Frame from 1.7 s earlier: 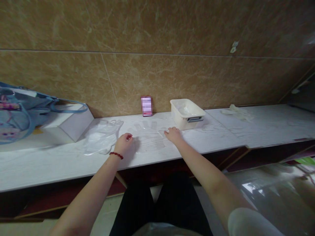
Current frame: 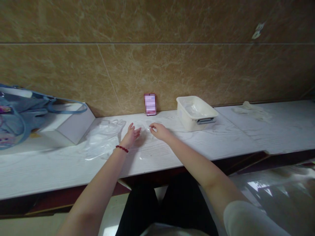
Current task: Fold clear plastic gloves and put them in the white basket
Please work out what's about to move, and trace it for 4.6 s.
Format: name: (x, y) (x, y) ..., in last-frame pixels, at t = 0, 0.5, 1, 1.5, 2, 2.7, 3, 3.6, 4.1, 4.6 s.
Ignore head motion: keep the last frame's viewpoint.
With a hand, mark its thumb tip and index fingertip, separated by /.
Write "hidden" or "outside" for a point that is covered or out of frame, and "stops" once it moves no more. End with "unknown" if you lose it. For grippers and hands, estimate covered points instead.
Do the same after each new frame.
clear plastic glove: (150, 139) (150, 138) (150, 138) (150, 138) (154, 138) (154, 139) (154, 137) (153, 131) (150, 126) (149, 127)
left hand: (134, 126)/(133, 124) (133, 127)/(134, 125) (139, 136)/(141, 133) (139, 139)/(140, 132) (141, 161)/(145, 155) (142, 154)/(144, 153) (141, 150)/(142, 149) (143, 132)/(140, 128) (141, 126)/(138, 118) (140, 126)/(140, 121)
right hand: (151, 129)/(150, 127) (152, 137)/(147, 136) (154, 137)/(149, 135) (158, 135)/(152, 133) (175, 143)/(170, 141) (162, 138)/(153, 137) (170, 136)/(160, 134) (164, 129)/(163, 130) (160, 120)/(160, 121) (159, 122)/(160, 123)

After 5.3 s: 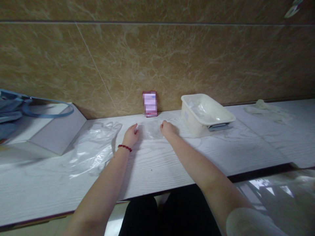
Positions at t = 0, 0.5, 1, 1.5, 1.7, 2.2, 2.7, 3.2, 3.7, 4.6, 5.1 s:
clear plastic glove: (150, 130) (150, 130) (149, 131) (149, 132) (151, 132) (154, 131) (154, 131) (154, 131) (150, 126) (149, 137) (150, 137)
left hand: (138, 130)/(139, 124) (137, 129)/(136, 122) (147, 135)/(147, 129) (144, 134)/(140, 127) (140, 131)/(134, 125) (151, 140)/(152, 140) (153, 139)/(152, 133) (150, 137)/(153, 130) (142, 126)/(147, 124) (140, 134)/(142, 130) (135, 130)/(137, 133)
right hand: (162, 125)/(163, 125) (164, 126)/(164, 125) (151, 132)/(151, 125) (152, 131)/(157, 123) (161, 123)/(164, 119) (165, 139)/(161, 136) (161, 136)/(159, 135) (159, 133)/(157, 132) (167, 115)/(159, 117) (156, 130)/(157, 128) (159, 131)/(161, 130)

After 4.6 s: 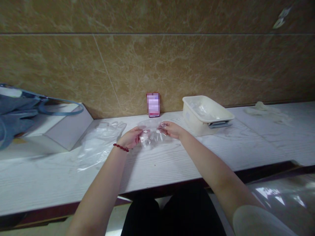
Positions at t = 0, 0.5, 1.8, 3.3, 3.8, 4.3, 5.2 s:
clear plastic glove: (152, 134) (154, 134) (150, 129) (150, 128) (150, 131) (150, 130) (210, 101)
left hand: (144, 131)/(146, 127) (139, 126)/(142, 129) (145, 135)/(144, 124) (146, 129)/(141, 117) unknown
right hand: (159, 127)/(160, 126) (162, 129)/(164, 128) (161, 122)/(157, 126) (155, 131)/(155, 127) (155, 124)/(155, 127) (158, 122)/(158, 126) (209, 88)/(209, 89)

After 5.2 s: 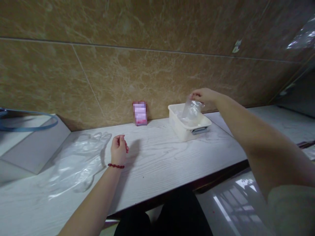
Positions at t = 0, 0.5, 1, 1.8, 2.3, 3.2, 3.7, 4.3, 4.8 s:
clear plastic glove: (191, 110) (187, 118) (187, 119) (185, 120) (186, 119) (188, 120) stops
clear plastic glove: hidden hidden hidden hidden hidden hidden (83, 157) (81, 159) (75, 163)
clear plastic glove: hidden hidden hidden hidden hidden hidden hidden (68, 171) (53, 178)
left hand: (123, 136)/(124, 137) (125, 137)/(126, 137) (127, 137)/(127, 137) (128, 137)/(129, 138) (128, 137)/(129, 137) (82, 161)/(85, 159) (82, 184)/(85, 172) (73, 173)/(69, 176) (60, 158)/(62, 158)
right hand: (190, 99)/(190, 99) (179, 114)/(180, 115) (181, 115)/(180, 113) (190, 128)/(181, 122) (192, 124)/(188, 120) (150, 156)/(147, 157) (132, 158)/(129, 159) (132, 156)/(130, 157) (132, 153)/(129, 154)

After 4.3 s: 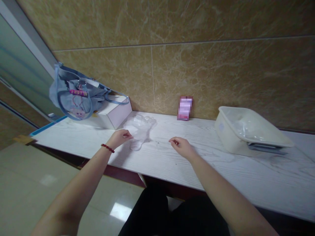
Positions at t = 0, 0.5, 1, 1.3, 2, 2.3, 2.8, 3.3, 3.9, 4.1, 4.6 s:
clear plastic glove: (137, 130) (135, 131) (138, 132) (139, 136) (140, 136) (142, 136) (167, 127) (177, 132) (188, 115) (190, 110) (191, 100)
clear plastic glove: (134, 133) (130, 133) (130, 136) (128, 140) (127, 139) (128, 139) (136, 120) (131, 114) (136, 130) stops
left hand: (133, 137)/(130, 138) (130, 124)/(130, 125) (141, 126)/(141, 126) (137, 130)/(137, 128) (132, 129)/(132, 128) (133, 128)/(133, 128) (128, 113)/(129, 111) (128, 98)/(127, 96) (167, 107)/(166, 93) (179, 100)/(179, 97) (184, 79)/(186, 77)
right hand: (172, 142)/(169, 143) (172, 140)/(169, 140) (150, 128)/(151, 122) (149, 128)/(149, 129) (150, 131)/(154, 132) (151, 130)/(157, 131) (176, 118)/(179, 120) (192, 117)/(194, 119) (192, 99)/(192, 97) (198, 91)/(198, 89) (208, 76)/(205, 78)

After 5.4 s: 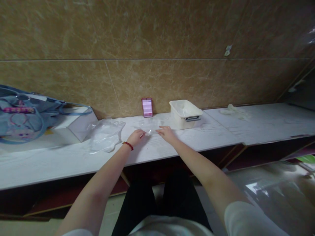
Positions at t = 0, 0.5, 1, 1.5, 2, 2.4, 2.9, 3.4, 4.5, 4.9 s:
clear plastic glove: (150, 127) (150, 132) (149, 132) (150, 133) stops
left hand: (145, 134)/(147, 135) (143, 145)/(145, 143) (132, 136)/(134, 134) (134, 131)/(132, 131) (136, 128)/(133, 127) (140, 131)/(139, 130) (138, 131)/(140, 130) (140, 132)/(141, 129) (141, 137)/(141, 129) (142, 137)/(142, 131)
right hand: (158, 132)/(156, 131) (159, 142)/(157, 141) (161, 137)/(159, 136) (145, 133)/(143, 130) (142, 136)/(142, 130) (143, 135)/(143, 127) (148, 129)/(142, 124) (150, 131)/(146, 132) (151, 130)/(149, 132) (152, 130)/(149, 132)

